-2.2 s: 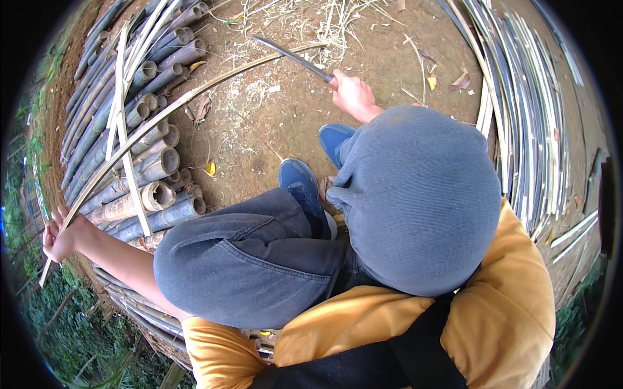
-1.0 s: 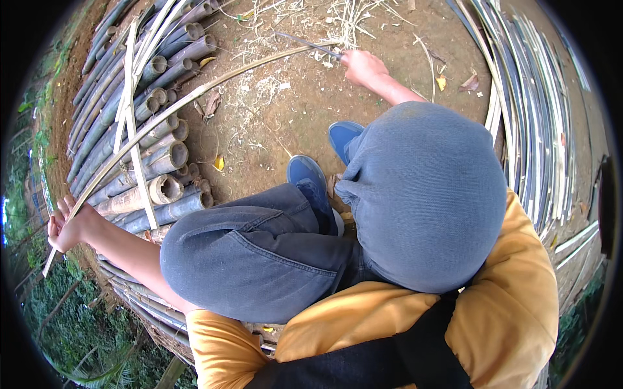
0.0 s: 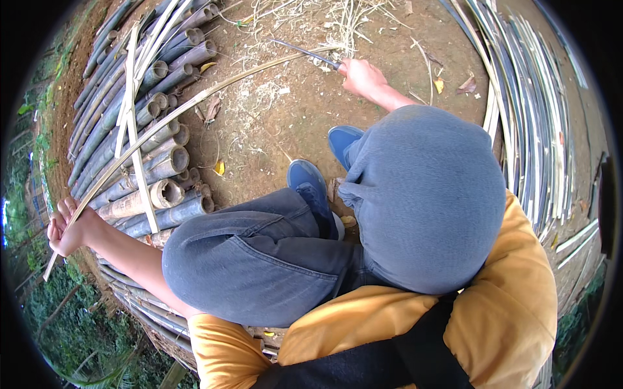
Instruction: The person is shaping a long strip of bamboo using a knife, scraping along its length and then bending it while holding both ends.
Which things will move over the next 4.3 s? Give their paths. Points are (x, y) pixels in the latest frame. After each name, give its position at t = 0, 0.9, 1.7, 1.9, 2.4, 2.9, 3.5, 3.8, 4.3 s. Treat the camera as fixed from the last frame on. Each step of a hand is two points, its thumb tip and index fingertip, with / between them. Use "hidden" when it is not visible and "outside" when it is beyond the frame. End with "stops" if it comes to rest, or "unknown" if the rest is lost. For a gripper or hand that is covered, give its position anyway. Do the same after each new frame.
long knife with reddish wooden handle: (314, 55) (327, 55) (357, 58) (346, 61) (337, 63) (346, 54) (357, 56) (362, 59) (355, 54)
left hand: (52, 225)/(62, 231) (55, 225)/(64, 231) (52, 223)/(62, 228) (52, 225)/(61, 229) (55, 220)/(62, 227) (56, 215)/(61, 217) (53, 209)/(61, 220) (54, 208)/(52, 206) (54, 211)/(51, 212)
right hand: (346, 73)/(349, 72) (352, 73)/(349, 70) (374, 76)/(376, 77) (374, 81)/(375, 82) (368, 83)/(371, 84) (362, 71)/(366, 73) (370, 75)/(373, 77) stops

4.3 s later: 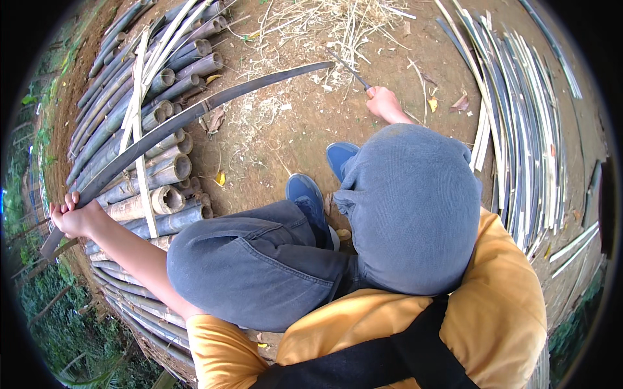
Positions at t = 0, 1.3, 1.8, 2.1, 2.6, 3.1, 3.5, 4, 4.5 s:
long knife with reddish wooden handle: (354, 73) (336, 79) (351, 72) (355, 70) (347, 70) (347, 68) (302, 76) (343, 62) (284, 74)
left hand: (57, 206)/(54, 206) (68, 205)/(67, 212) (64, 203)/(63, 207) (64, 202)/(62, 206) (60, 205)/(58, 211) (66, 207)/(65, 210) (63, 209)/(61, 212) (62, 211)/(68, 221) (61, 212)/(67, 222)
right hand: (371, 94)/(373, 97) (363, 97)/(366, 99) (369, 88)/(372, 90) (367, 87)/(371, 89) (361, 83)/(365, 85) (365, 87)/(365, 89) (343, 95)/(341, 96) (358, 71)/(364, 73) (332, 95)/(332, 93)

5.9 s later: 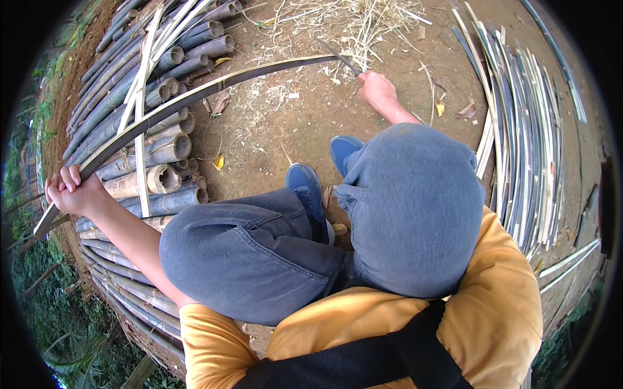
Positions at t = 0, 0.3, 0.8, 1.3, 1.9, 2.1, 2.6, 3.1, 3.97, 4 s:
long bamboo strip with dark outer skin: (200, 93) (200, 93) (200, 93) (200, 98) (202, 94) (201, 97) (196, 99) (166, 113) (140, 114) (140, 116)
long knife with reddish wooden handle: (348, 64) (340, 64) (334, 67) (343, 74) (361, 69) (349, 67) (369, 71) (351, 91) (326, 103) (318, 108)
left hand: (54, 179)/(55, 186) (54, 177)/(56, 184) (54, 179)/(53, 184) (60, 179)/(57, 181) (62, 177)/(59, 178) (61, 177)/(59, 179) (56, 184)/(53, 184) (34, 194)/(32, 193) (26, 204)/(23, 207) (25, 204)/(23, 207)
right hand: (361, 82)/(363, 81) (361, 85)/(363, 85) (357, 92)/(358, 91) (365, 95)/(366, 97) (374, 89)/(377, 89) (372, 83)/(375, 85) (389, 94)/(390, 95) (387, 101)/(389, 102) (369, 111)/(368, 108) (362, 113)/(361, 110)

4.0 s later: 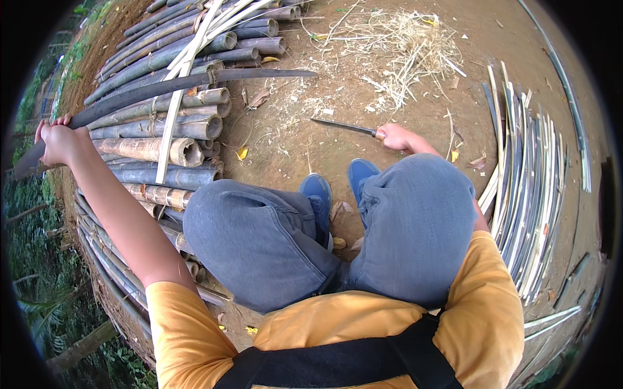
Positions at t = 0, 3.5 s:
long knife with reddish wooden handle: (351, 127) (345, 110)
right hand: (389, 143)/(389, 139) (378, 126)/(376, 123)

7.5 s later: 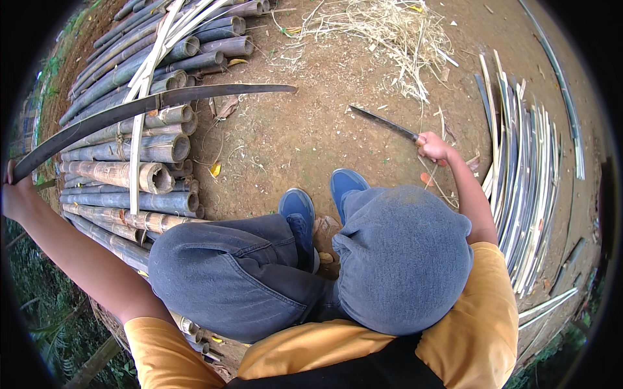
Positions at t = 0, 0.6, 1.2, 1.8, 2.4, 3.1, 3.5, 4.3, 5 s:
long bamboo strip with dark outer skin: hidden (145, 110) (121, 97) (166, 63) (196, 51) (213, 45) (214, 43) (209, 46) (207, 46)
long knife with reddish wooden handle: (393, 126) (423, 86) (392, 28) (277, 40) (328, 60) (325, 58) (313, 56) (337, 56) (330, 60)
right hand: (421, 152)/(423, 146) (457, 116)/(459, 115) (426, 36)/(434, 43) (328, 75)/(330, 76) (338, 87)/(341, 89) (339, 84)/(340, 85) (332, 90)/(332, 88) (334, 88)/(340, 84) (333, 93)/(340, 89)

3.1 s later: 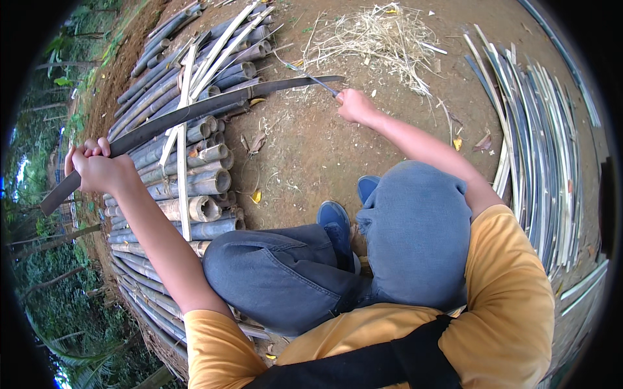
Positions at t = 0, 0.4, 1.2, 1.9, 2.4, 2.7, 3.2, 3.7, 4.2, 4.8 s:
long bamboo strip with dark outer skin: (229, 97) (229, 96) (226, 98) (224, 99) (223, 99) (223, 99) (221, 99) (215, 106) stops
long knife with reddish wooden handle: (322, 85) (312, 86) (331, 80) (326, 85) (324, 89) (329, 91) (339, 89) (305, 95) (315, 86) (319, 88)
right hand: (340, 103)/(341, 104) (336, 110)/(336, 108) (337, 108)/(341, 103) (336, 112)/(341, 108) (338, 109)/(340, 108) (338, 117)/(342, 117) (343, 120)/(345, 115) (327, 125)/(328, 119) (334, 115)/(337, 114) (342, 113)/(344, 109)

